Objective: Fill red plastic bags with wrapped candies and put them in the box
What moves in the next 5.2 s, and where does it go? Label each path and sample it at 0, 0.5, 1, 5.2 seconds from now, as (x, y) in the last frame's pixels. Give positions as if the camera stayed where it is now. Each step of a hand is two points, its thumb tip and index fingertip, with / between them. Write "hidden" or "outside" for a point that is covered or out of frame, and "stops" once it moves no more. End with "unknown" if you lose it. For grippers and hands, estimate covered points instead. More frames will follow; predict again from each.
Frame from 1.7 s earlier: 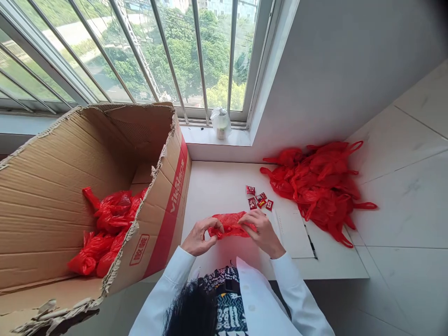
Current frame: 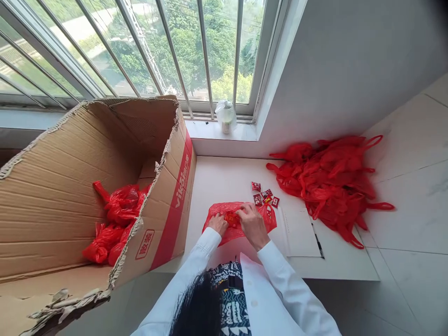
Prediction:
left hand: (225, 227)/(226, 230) (230, 224)/(229, 221) (231, 221)/(236, 222) unknown

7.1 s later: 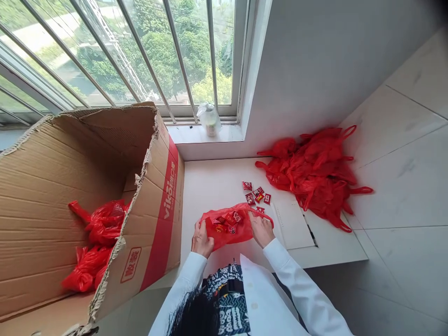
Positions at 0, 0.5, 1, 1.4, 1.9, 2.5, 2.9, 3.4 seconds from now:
red plastic bag with candies: (231, 225) (222, 221) (224, 217) (225, 216) (223, 215) (227, 219) stops
left hand: (207, 238)/(208, 220) (203, 229)/(203, 218) (208, 223)/(209, 211) (207, 224)/(202, 206) (207, 229)/(202, 208) stops
right hand: (257, 223)/(250, 213) (247, 221)/(239, 211) (250, 225)/(242, 221) (241, 224)/(232, 222) (245, 216)/(234, 207) (252, 233)/(248, 227) (260, 208)/(253, 208) (251, 199)/(252, 198)

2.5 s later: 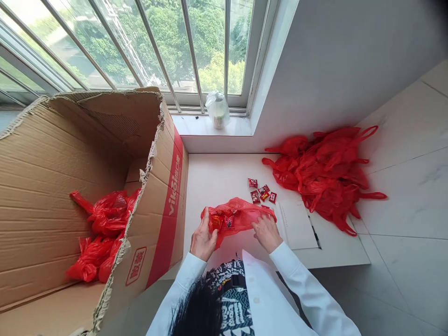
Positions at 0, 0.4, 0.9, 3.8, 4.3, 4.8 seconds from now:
red plastic bag with candies: (233, 217) (234, 218) (236, 216) (236, 222) (240, 222) (241, 230)
dark red wrapped candy: (255, 196) (255, 196) (255, 196) (242, 224) (248, 238) (281, 202)
left hand: (214, 229)/(208, 207) (211, 230)/(205, 207) (212, 228)/(206, 207) (217, 235)/(212, 209) (219, 238)/(216, 211) (215, 239)/(211, 211)
right hand: (258, 233)/(254, 226) (271, 210)/(263, 209) (257, 197)/(257, 195) (244, 225)/(245, 226) (251, 234)/(254, 233) (283, 199)/(286, 201)

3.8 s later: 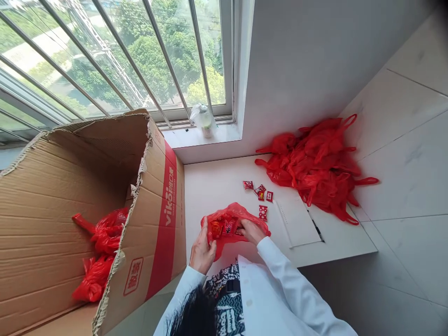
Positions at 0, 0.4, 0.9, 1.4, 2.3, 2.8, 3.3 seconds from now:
dark red wrapped candy: (239, 227) (240, 240) (275, 200) (250, 200) stops
red patterned wrapped candy: (248, 185) (248, 185) (248, 185) (248, 185) (248, 185) (246, 187) (233, 246)
right hand: (240, 228)/(241, 228) (244, 235)/(246, 233) (277, 198)/(281, 199) (270, 202)/(269, 201) (257, 193)/(255, 187) (247, 189)/(245, 185) (236, 254)/(233, 253)

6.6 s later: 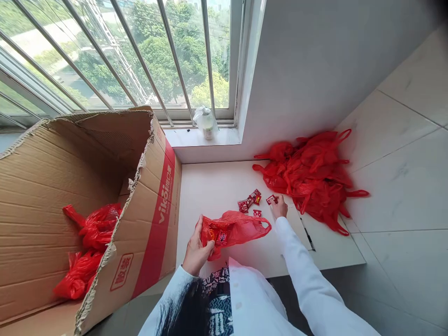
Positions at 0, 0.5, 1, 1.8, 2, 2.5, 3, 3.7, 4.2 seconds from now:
red plastic bag with candies: hidden (225, 232) (222, 236) (217, 240) (223, 244) (225, 243) (226, 252) (227, 245) (224, 245)
red and white square wrapped candy: (271, 200) (238, 236) (231, 235) hidden hidden hidden hidden hidden hidden
right hand: (272, 200)/(273, 197) (240, 233)/(234, 234) (239, 230)/(233, 228) (250, 227)/(250, 231) (246, 239)/(247, 243) (225, 250)/(226, 252) (232, 235)/(232, 238) (229, 233)/(222, 235) (250, 232)/(246, 234)

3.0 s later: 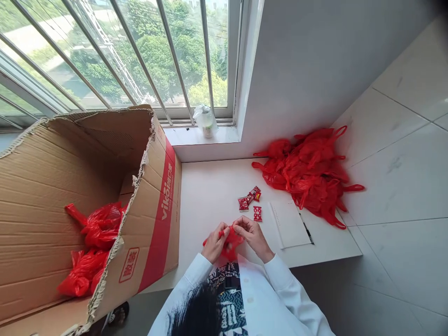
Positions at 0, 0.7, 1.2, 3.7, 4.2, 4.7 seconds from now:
left hand: (230, 228)/(229, 235) (223, 229)/(228, 231) (210, 256)/(208, 260) unknown
right hand: (234, 229)/(234, 232) (231, 228)/(224, 230) (251, 227)/(247, 229) (267, 219)/(261, 214) (314, 157)/(320, 151) (310, 158)/(314, 161)

